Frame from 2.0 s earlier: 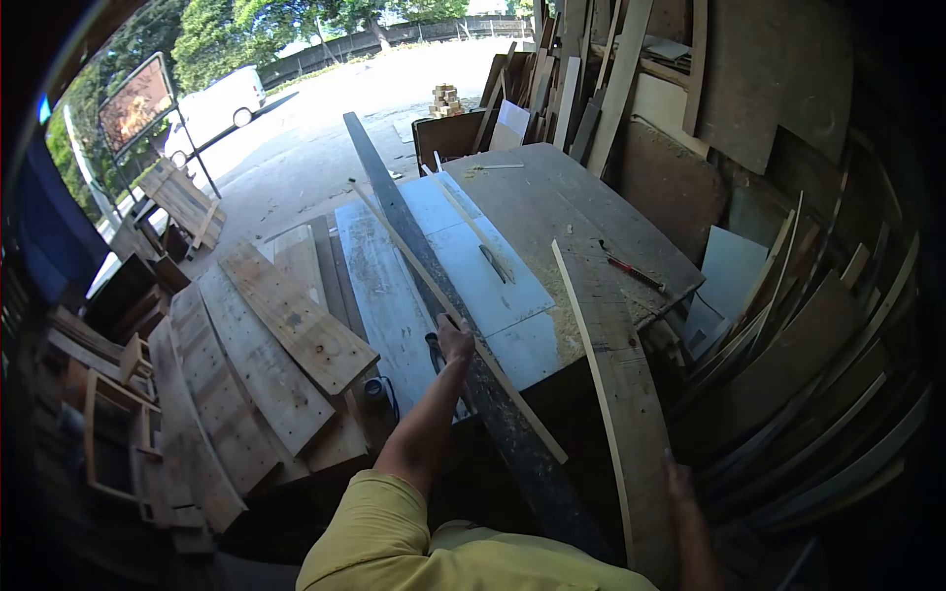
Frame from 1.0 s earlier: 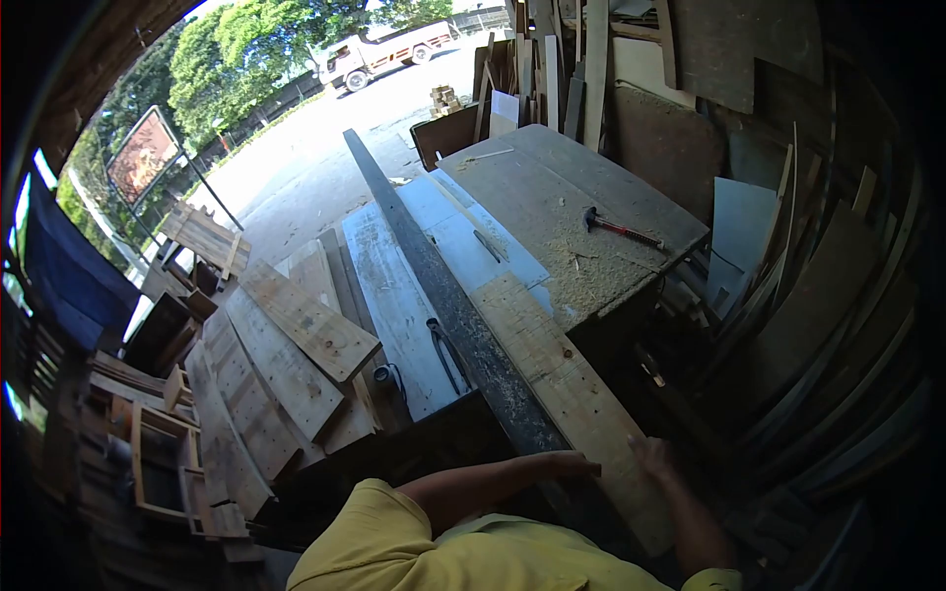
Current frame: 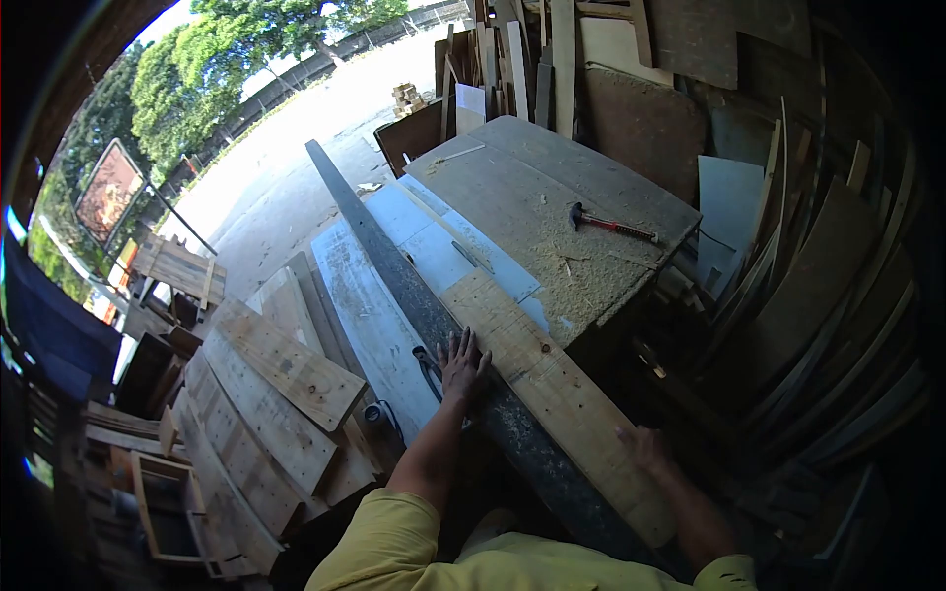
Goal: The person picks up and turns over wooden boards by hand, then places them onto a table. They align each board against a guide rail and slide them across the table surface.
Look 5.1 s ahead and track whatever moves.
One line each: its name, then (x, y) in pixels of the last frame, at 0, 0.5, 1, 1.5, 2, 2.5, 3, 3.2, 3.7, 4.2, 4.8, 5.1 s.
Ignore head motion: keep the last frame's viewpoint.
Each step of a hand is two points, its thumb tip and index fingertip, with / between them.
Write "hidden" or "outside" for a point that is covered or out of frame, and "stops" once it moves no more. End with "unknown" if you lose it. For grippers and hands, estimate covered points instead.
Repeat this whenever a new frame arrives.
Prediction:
wide pale wooden plank: (556, 393) (545, 382) (532, 370) (522, 358) (511, 346) (518, 351) (523, 352) (516, 347) (504, 336) (498, 326) (488, 315) (481, 310)
right hand: (620, 432)/(636, 435) (604, 417)/(625, 423) (589, 399)/(610, 409) (576, 385)/(599, 393) (561, 368)/(584, 382) (561, 358)/(573, 372) (606, 429)/(615, 411) (602, 427)/(613, 413) (594, 411)/(600, 404) (583, 397)/(588, 393) (568, 381)/(572, 379) (560, 374)/(565, 371)

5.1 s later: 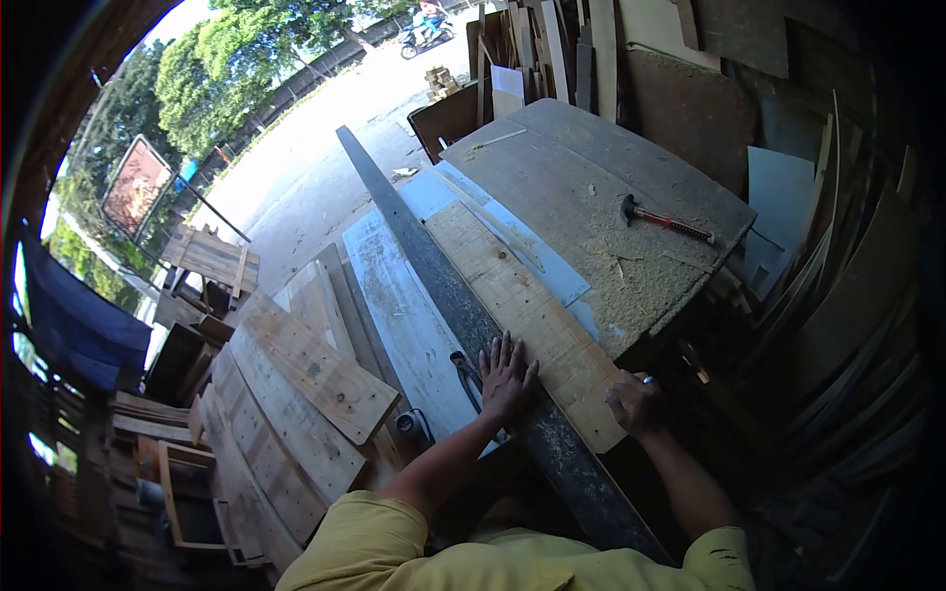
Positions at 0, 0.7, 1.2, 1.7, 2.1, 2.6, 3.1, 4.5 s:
wide pale wooden plank: (528, 318) (524, 310) (515, 304) (506, 292) (502, 285) (494, 278) (487, 271) (470, 251)
right hand: (611, 393)/(616, 388) (607, 381)/(613, 379) (635, 406)/(646, 396) (625, 394)/(629, 386) (616, 383)/(621, 376) (606, 371)/(611, 366) (595, 359)/(602, 353) (563, 322)/(572, 317)

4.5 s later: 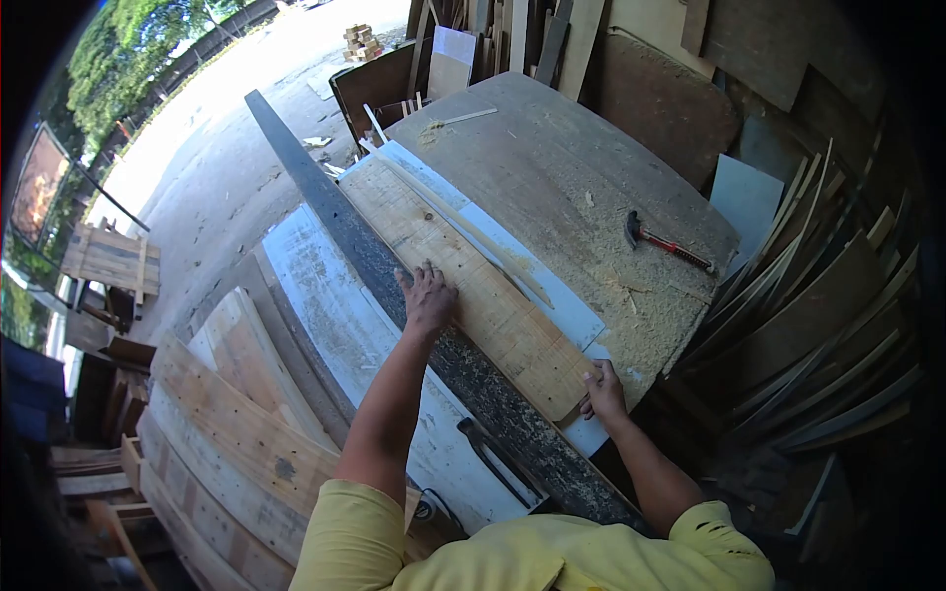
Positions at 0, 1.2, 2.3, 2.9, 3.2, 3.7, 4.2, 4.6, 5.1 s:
wide pale wooden plank: (461, 284) (456, 274) (429, 248) (421, 238) (418, 235) (409, 229) (401, 216) (381, 198) (378, 189)
long thin wooden strip: (480, 352) (480, 352) (480, 352) (480, 352) (480, 352) (480, 352) (480, 352) (480, 352) (411, 271)
left hand: (451, 284)/(432, 265) (466, 271)/(433, 254) unknown
right hand: (586, 374)/(590, 364) (553, 397)/(558, 401) (521, 368)/(525, 366) (506, 353)/(511, 349) (499, 347)/(505, 341) (490, 339)/(496, 334) (461, 307)/(467, 309) (430, 264)/(433, 267) (443, 239)/(443, 241)

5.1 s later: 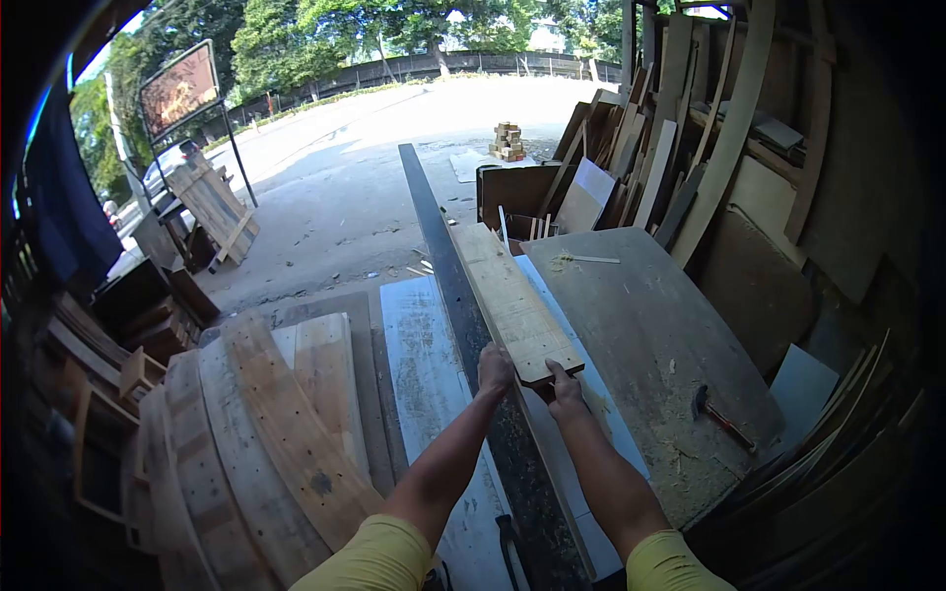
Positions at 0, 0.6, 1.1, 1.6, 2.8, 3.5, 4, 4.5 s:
wide pale wooden plank: (511, 295) (568, 479) (480, 583) outside (173, 568) outside outside outside
long thin wooden strip: (511, 377) (481, 430) stops
wooden plank with dark bands and knots: (200, 473) (200, 473) (200, 473) (200, 473) (262, 464) (271, 462) (263, 457) (233, 445)
left hand: (503, 349)/(498, 349) (530, 428)/(548, 437) (465, 504)/(504, 491) (277, 584)/(299, 572) (201, 584)/(190, 566) outside outside unknown
right hand: (549, 361)/(547, 362) outside outside outside outside outside outside unknown

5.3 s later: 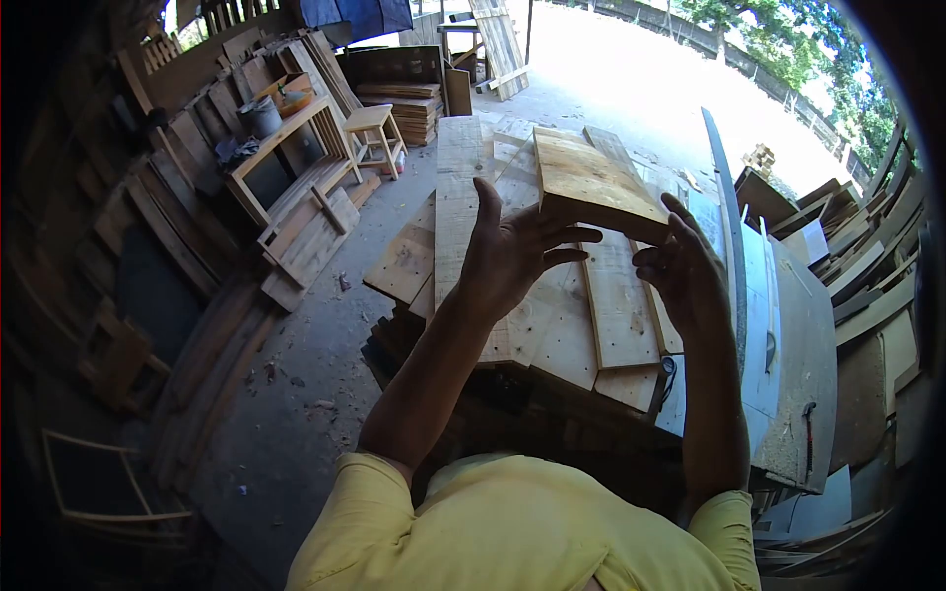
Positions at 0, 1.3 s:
wooden plank with dark bands and knots: (594, 180) (607, 284)
left hand: (474, 180)/(579, 196) (618, 432)/(615, 433)
right hand: (678, 221)/(663, 200) (658, 375)/(638, 395)

